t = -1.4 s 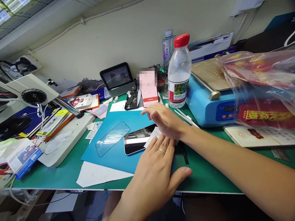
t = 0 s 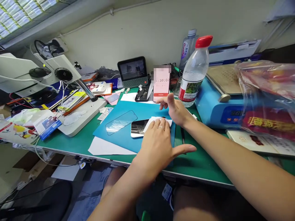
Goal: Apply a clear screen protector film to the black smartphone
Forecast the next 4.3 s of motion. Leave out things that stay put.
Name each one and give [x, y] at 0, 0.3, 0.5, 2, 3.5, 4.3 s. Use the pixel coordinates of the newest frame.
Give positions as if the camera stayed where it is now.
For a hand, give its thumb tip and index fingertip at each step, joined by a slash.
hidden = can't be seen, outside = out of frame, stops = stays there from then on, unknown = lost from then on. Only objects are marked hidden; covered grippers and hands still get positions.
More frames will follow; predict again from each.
white cleaning wipe: [157, 125] [148, 134] [132, 134] [134, 131] [133, 126] [139, 124]
left hand: [199, 150]/[169, 125] [184, 167]/[155, 133] [160, 156]/[140, 133] [153, 160]/[139, 129] [143, 135]/[142, 126] [155, 134]/[151, 119]
right hand: [173, 92]/[155, 107] [163, 97]/[153, 114] [162, 97]/[154, 113] [165, 94]/[157, 111] [154, 104]/[148, 110] [149, 120]/[142, 115]

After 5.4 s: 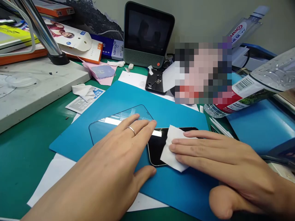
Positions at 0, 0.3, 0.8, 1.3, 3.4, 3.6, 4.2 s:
white cleaning wipe: [177, 148] [164, 151] [178, 154] [162, 149] [181, 115] [177, 109] [177, 109]
clear screen protector with black border: [120, 125] [120, 125] [120, 125] [120, 125] [120, 125] [130, 123] [133, 125]
left hand: [152, 164]/[158, 122] [149, 158]/[160, 123] [150, 156]/[161, 130] [151, 158]/[162, 132] [126, 132]/[116, 102] [127, 132]/[122, 102] [127, 123]/[132, 103]
right hand: outside/[169, 162] outside/[154, 169] outside/[174, 160] outside/[166, 161] [188, 126]/[181, 107] [190, 125]/[182, 110] [193, 122]/[179, 117]

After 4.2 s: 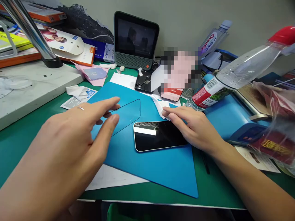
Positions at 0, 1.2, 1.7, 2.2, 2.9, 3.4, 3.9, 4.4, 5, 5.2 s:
clear screen protector with black border: [120, 118] [168, 144] [168, 136] [166, 138] [161, 136] stops
right hand: [171, 115]/[162, 112] [215, 140]/[164, 118] [211, 132]/[164, 136] [191, 138]/[169, 120] [185, 145]/[173, 117] stops

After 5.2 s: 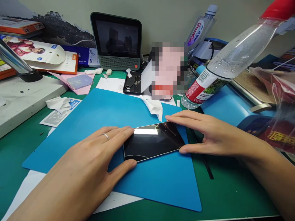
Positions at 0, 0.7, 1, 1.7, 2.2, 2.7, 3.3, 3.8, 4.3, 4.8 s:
left hand: [136, 158]/[136, 131] [135, 158]/[132, 123] [133, 156]/[131, 123] [132, 158]/[132, 126] stops
right hand: [181, 149]/[165, 118] [181, 150]/[165, 117] [181, 151]/[165, 117] [181, 150]/[164, 117] [182, 151]/[165, 122] [181, 150]/[166, 122] [181, 150]/[166, 121] [181, 151]/[164, 120] [180, 141]/[164, 119] [181, 139]/[156, 116]

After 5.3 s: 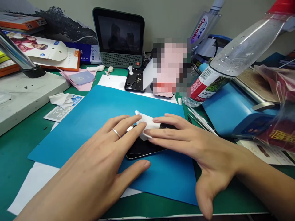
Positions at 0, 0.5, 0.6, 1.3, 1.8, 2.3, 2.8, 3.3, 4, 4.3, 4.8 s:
white cleaning wipe: [147, 126] [140, 140] [137, 137] [137, 143] [140, 145] [137, 149] [143, 152] [142, 146] [148, 149] [148, 150] [151, 151]
left hand: [146, 157]/[148, 124] [145, 150]/[141, 144] [143, 146]/[138, 143] [135, 144]/[139, 152] [148, 171]/[151, 161] [146, 171]/[153, 156] [147, 173]/[154, 166] [156, 175]/[152, 179] [162, 179]/[164, 168] [155, 171]/[160, 168] [148, 175]/[160, 167]
right hand: outside/[146, 138] [174, 160]/[156, 113] [171, 162]/[156, 113] [166, 156]/[154, 125] [182, 176]/[155, 122] [215, 163]/[158, 117] [215, 160]/[157, 119] [216, 159]/[157, 119] [215, 158]/[157, 119] [214, 158]/[157, 119] [213, 156]/[156, 120]

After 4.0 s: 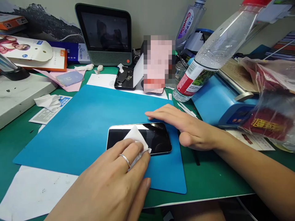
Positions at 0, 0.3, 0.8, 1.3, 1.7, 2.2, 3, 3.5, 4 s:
white cleaning wipe: [136, 144] [137, 146] [140, 146] [140, 146] [142, 140] [144, 128] [140, 132] [138, 130] [140, 126]
left hand: [148, 171]/[151, 161] [141, 164]/[148, 162] [136, 169]/[149, 161] [134, 167]/[148, 161] [143, 163]/[151, 154] [157, 148]/[156, 142] [155, 160]/[155, 142] [149, 155]/[152, 139] [151, 148]/[152, 137]

